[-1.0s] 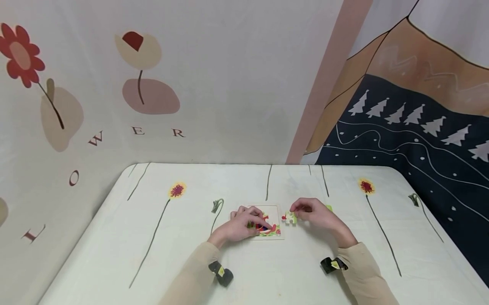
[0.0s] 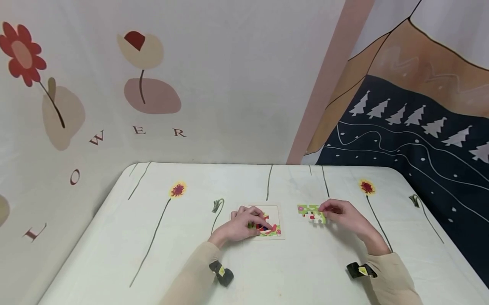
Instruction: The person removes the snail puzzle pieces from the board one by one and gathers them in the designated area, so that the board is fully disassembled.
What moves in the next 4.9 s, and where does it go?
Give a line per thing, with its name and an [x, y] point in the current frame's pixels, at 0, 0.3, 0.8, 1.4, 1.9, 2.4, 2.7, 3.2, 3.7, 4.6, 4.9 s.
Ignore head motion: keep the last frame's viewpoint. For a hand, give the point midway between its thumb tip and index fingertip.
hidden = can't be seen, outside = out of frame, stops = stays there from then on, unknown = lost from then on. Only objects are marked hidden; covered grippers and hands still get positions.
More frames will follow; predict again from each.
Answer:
green and white puzzle piece with red tab: [318, 218] [324, 219] [333, 220] [337, 223] [332, 222] [331, 222] [331, 222] [331, 222] [331, 223] hidden hidden
right hand: [316, 212] [320, 213] [328, 215] [332, 217] [329, 218] [328, 218] [329, 218] [329, 218] [326, 217] [298, 213] [289, 212]

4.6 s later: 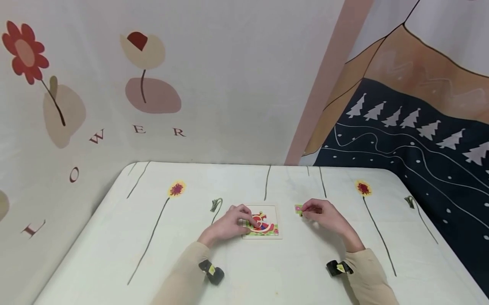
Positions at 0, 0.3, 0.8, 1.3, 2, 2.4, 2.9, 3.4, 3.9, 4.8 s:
red and yellow patterned puzzle piece: [262, 219] [262, 219] [262, 219] [262, 219] [261, 218] [261, 217] [261, 216] [262, 215] [268, 216] [281, 217]
right hand: [296, 212] [287, 211] [270, 211] [259, 212] [255, 214] [256, 214] [257, 213] [259, 211] [265, 212] [278, 211]

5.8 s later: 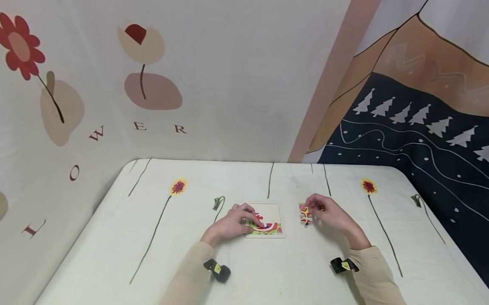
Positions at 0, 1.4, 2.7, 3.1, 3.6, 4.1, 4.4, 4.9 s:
red and yellow patterned puzzle piece: [306, 215] [319, 219] stops
right hand: [302, 209] [314, 214] [313, 214] [304, 212] [287, 212] [272, 216] [265, 217] [257, 215]

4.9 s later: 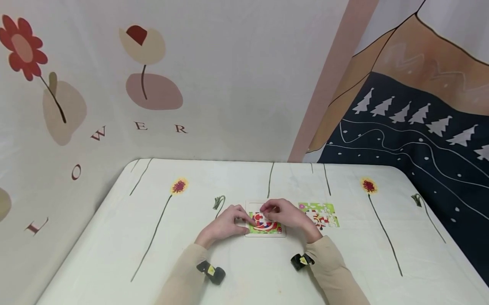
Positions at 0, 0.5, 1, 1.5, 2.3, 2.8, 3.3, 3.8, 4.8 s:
green puzzle piece with red patch: [255, 217] [255, 217] [256, 216] [256, 216] [259, 216] [264, 215] [271, 215] [284, 213] [302, 217]
right hand: [257, 214] [253, 215] [254, 214] [252, 213] [254, 212] [260, 211] [268, 211] [280, 210] [297, 211]

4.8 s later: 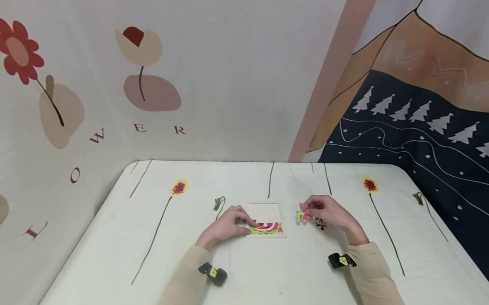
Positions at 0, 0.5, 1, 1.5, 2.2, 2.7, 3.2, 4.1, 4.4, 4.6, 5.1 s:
left hand: [246, 230] [246, 230] [246, 230] [246, 230] [246, 230] [246, 230] [252, 229] [259, 229] stops
right hand: [298, 211] [303, 214] [302, 215] [303, 216] [302, 216] [302, 215] [293, 215] [277, 220] [274, 221] stops

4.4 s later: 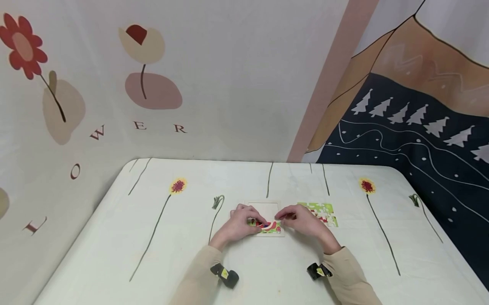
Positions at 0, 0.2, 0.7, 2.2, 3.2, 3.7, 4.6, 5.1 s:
green and red corner puzzle piece: [275, 226] [275, 226] [275, 226] [280, 226] [303, 227] [317, 232] [338, 234] [336, 235]
right hand: [273, 220] [272, 221] [271, 222] [277, 220] [300, 220] [313, 225] [333, 229] [331, 229]

